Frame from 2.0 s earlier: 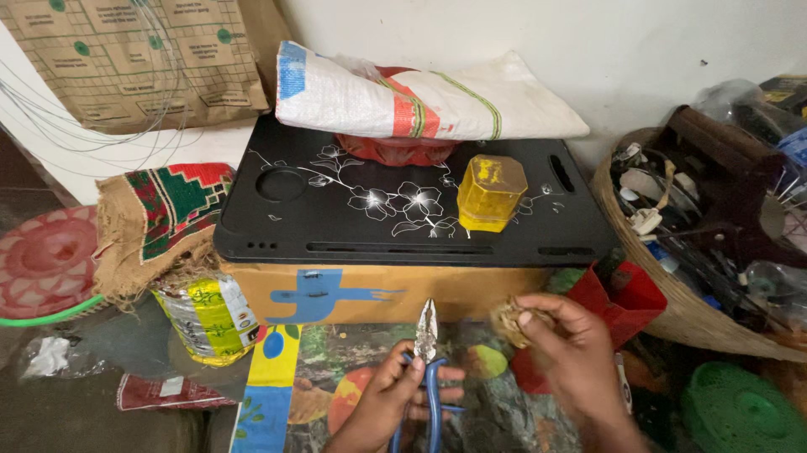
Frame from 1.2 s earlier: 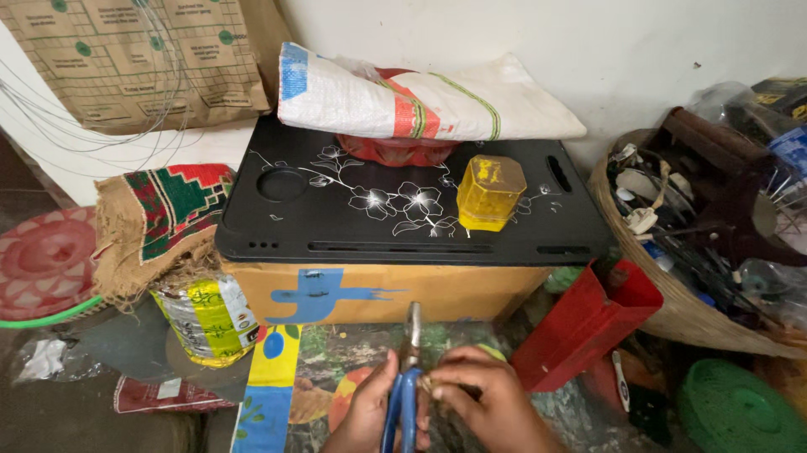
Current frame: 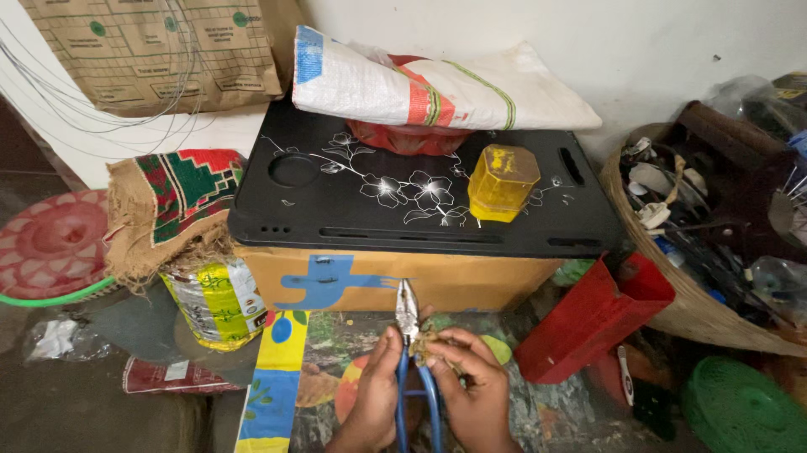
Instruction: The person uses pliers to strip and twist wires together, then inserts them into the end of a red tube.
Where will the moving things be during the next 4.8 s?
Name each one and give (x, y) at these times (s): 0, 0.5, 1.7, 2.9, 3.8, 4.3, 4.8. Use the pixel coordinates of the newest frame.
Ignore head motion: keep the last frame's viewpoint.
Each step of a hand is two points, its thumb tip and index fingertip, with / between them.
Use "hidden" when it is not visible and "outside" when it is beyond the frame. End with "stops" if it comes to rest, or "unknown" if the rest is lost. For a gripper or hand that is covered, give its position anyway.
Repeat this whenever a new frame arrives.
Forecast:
blue-handled pliers: (412, 354) (414, 346) (388, 340) (401, 364) (404, 349) (427, 347) (426, 353)
crumpled brown rag: (435, 351) (442, 362) hidden (427, 355) (493, 357) stops
left hand: (391, 330)/(424, 313) (390, 324)/(418, 315) (359, 311)/(384, 290) (385, 334)/(418, 316) (366, 326)/(395, 294) (357, 320)/(412, 320) (346, 316)/(391, 291)
right hand: (434, 363)/(432, 344) (438, 372)/(432, 361) (459, 447)/(442, 437) (440, 370)/(433, 356) (449, 384)/(435, 377) (530, 334)/(489, 330) (522, 346)/(499, 317)

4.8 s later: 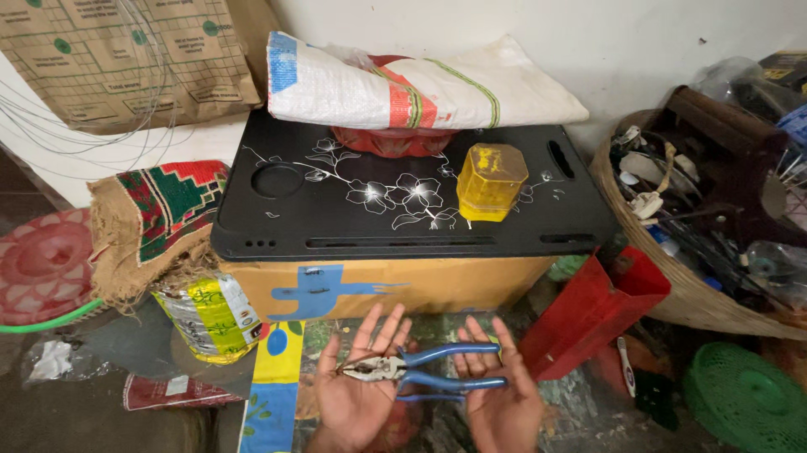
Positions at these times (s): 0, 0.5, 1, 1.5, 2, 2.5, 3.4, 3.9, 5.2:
blue-handled pliers: (419, 367) (423, 371) (557, 342) (695, 260) (674, 266) (675, 296) (689, 312) (674, 320) (699, 345)
red rectangular tube container: (593, 312) (593, 312) (593, 312) (593, 312) (593, 312) (610, 308) (612, 341) (616, 332) (641, 344)
left hand: (333, 334)/(380, 305) (357, 334)/(387, 311) (459, 312)/(506, 329) (451, 314)/(489, 325) (544, 334)/(535, 299) (638, 336)/(591, 233) (631, 374)/(603, 272) (639, 365)/(603, 264) (639, 377)/(638, 313)
right hand: (517, 355)/(494, 324) (466, 384)/(485, 336) (597, 352)/(647, 314) (709, 239)/(790, 207) (666, 251)/(730, 218) (683, 283)/(759, 237) (673, 325)/(748, 261) (649, 311)/(717, 305) (707, 316)/(798, 358)

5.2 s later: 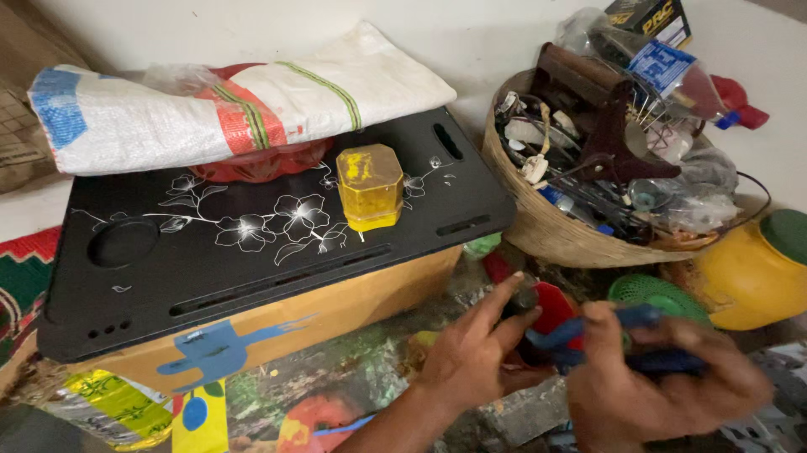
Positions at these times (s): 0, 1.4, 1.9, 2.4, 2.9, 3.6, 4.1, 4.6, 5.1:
blue-handled pliers: (586, 342) (544, 287) (518, 277) (501, 261) (542, 268) hidden hidden (538, 274) (533, 265)
red rectangular tube container: (550, 327) (524, 314) (509, 299) (489, 306) (511, 304) (527, 281) (529, 289) (515, 301) (510, 304)
left hand: (544, 379)/(532, 311) (539, 334)/(538, 256) (526, 321)/(490, 221) (519, 312)/(485, 215) (519, 330)/(522, 224) (547, 256)/(521, 217) (545, 268)/(522, 219) (551, 302)/(516, 204) (545, 301)/(530, 222)
right hand: (589, 307)/(674, 340) (549, 270)/(552, 228) (532, 273)/(520, 231) (508, 276)/(505, 227) (519, 282)/(537, 231) (555, 235)/(532, 219) (542, 248)/(534, 227) (591, 245)/(541, 232) (585, 243)/(542, 232)

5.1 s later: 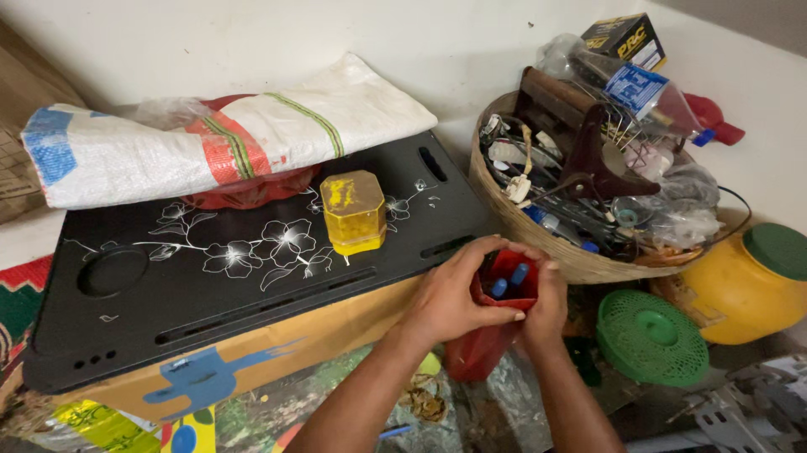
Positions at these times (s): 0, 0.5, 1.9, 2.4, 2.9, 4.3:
crumpled brown rag: (422, 399) (422, 399) (422, 399) (422, 399) (401, 396) outside
thin blue toothbrush: (393, 433) (393, 433) outside outside outside outside
left hand: (518, 316)/(502, 239) (506, 312)/(481, 224) (298, 433)/(300, 415) (307, 451)/(312, 443) outside/(289, 412) (260, 423)/(279, 404)
right hand: (557, 258)/(519, 248) (556, 259)/(515, 237) outside/(372, 437) outside (395, 426)/(382, 405) outside

